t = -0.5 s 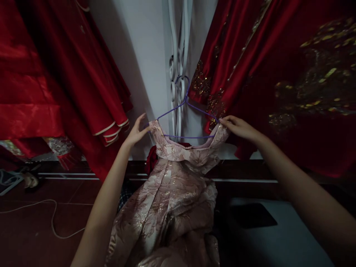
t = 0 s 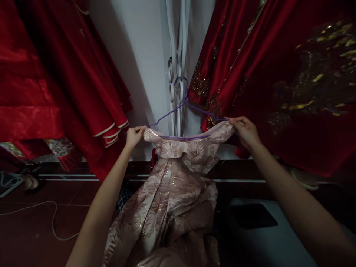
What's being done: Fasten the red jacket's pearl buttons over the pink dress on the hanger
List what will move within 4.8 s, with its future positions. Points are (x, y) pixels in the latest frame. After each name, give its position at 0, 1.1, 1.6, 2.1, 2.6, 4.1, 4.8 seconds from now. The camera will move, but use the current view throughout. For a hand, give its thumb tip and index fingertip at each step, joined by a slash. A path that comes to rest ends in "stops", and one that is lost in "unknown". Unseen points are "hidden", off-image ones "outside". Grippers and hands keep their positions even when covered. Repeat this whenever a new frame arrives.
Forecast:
left hand: (146, 128)/(147, 129) (193, 150)/(191, 148) (192, 157)/(190, 157) (193, 158)/(192, 158) (161, 134)/(163, 136) (157, 122)/(157, 124) (152, 161)/(149, 163)
right hand: (229, 122)/(231, 122) (211, 132)/(210, 131) (235, 128)/(234, 126) (226, 122)/(226, 121) (213, 117)/(212, 118) (214, 116)/(216, 118) (211, 116)/(214, 119)

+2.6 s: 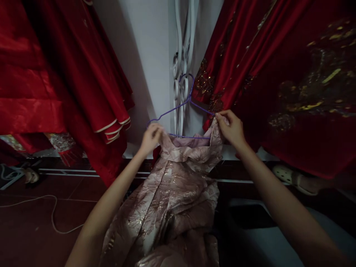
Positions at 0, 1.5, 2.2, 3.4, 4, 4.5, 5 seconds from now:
red jacket with pearl buttons: (157, 154) (157, 154) (150, 158) (158, 151) (157, 145) (154, 146) (169, 137)
pink brocade dress: (177, 194) (175, 196) (176, 196) (182, 202) (175, 209) stops
left hand: (163, 132)/(165, 134) (159, 120)/(159, 121) (152, 159)/(150, 161) (173, 114)/(171, 118) (174, 120)/(172, 125) (173, 123)/(170, 122) (170, 124)/(168, 123)
right hand: (217, 117)/(216, 117) (218, 115)/(220, 118) (215, 116)/(218, 118) (216, 122)/(218, 123) (191, 135)/(193, 139) (185, 133)/(189, 131) (223, 124)/(223, 120)

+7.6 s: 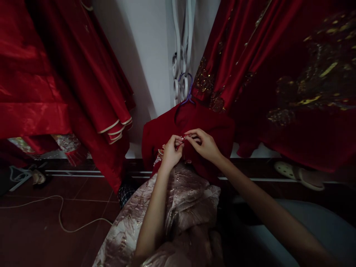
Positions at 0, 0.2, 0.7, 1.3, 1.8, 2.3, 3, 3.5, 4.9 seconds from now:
left hand: (184, 145)/(183, 142) (186, 145)/(186, 143) (189, 143)/(189, 143) (180, 141)/(186, 140) (176, 152)/(175, 151) (175, 159)/(176, 156) (163, 153)/(162, 148) (166, 151)/(165, 147) (167, 165)/(162, 163)
right hand: (189, 139)/(186, 135) (190, 139)/(186, 135) (190, 141)/(187, 135) (191, 153)/(193, 143) (187, 158)/(183, 150) (175, 162)/(179, 153) (173, 156)/(175, 151) (168, 149)/(170, 145) (179, 167)/(179, 162)

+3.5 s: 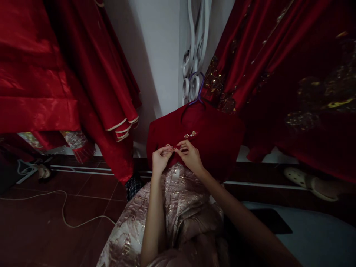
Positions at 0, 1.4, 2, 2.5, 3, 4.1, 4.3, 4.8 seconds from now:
left hand: (174, 152)/(172, 148) (173, 166)/(168, 164) (172, 156)/(172, 157) (179, 165)/(178, 164) (180, 165)/(179, 165) (180, 165)/(179, 165) (180, 165)/(176, 163) (185, 164)/(179, 163)
right hand: (177, 151)/(178, 146) (187, 169)/(186, 164) (190, 162)/(192, 161) (185, 163)/(186, 161) (186, 161)/(185, 159) (186, 161)/(184, 158) (193, 158)/(191, 156) (186, 163)/(184, 159)

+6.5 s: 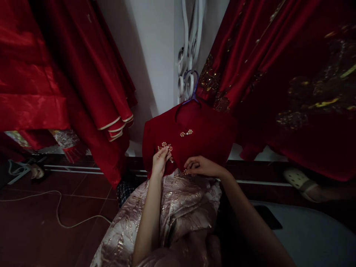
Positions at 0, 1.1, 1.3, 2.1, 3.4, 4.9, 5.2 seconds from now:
red jacket with pearl buttons: (189, 138) (190, 139) (190, 139) (190, 142) (156, 158) stops
pink brocade dress: (176, 205) (176, 205) (176, 205) (176, 205) (178, 194) stops
purple wire hanger: (193, 98) (193, 98) (193, 98) (193, 98) (193, 116) stops
left hand: (168, 149)/(169, 147) (191, 136)/(190, 133) (189, 136)/(190, 134) (189, 134)/(191, 133) (154, 146)/(154, 133) (191, 153)/(191, 155) (190, 150)/(193, 150)
right hand: (188, 174)/(185, 170) (203, 177)/(199, 175) (203, 174)/(199, 172) (184, 113)/(185, 109) (232, 123)/(228, 125) (249, 130)/(246, 124) (252, 132)/(248, 128)

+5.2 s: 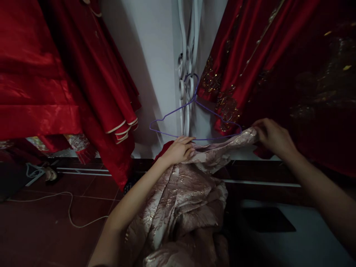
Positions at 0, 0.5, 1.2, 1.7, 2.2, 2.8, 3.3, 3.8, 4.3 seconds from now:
red jacket with pearl buttons: (164, 150) (164, 150) (164, 150) (164, 150) (164, 150) (164, 150) (164, 150) (160, 159) (151, 150)
left hand: (194, 151)/(196, 150) (201, 152)/(200, 154) (155, 129)/(156, 132) (150, 135)/(152, 136) (149, 135)/(152, 135) (156, 128)/(157, 130) (165, 122)/(166, 126) (160, 158)/(159, 159) (158, 116)/(154, 116)
right hand: (257, 131)/(253, 127) (242, 121)/(236, 118) (231, 112)/(232, 113) (231, 112)/(231, 113) (231, 112)/(232, 113) (232, 112)/(232, 113) (229, 114)/(229, 116) (227, 114)/(229, 116) (225, 119)/(227, 120)

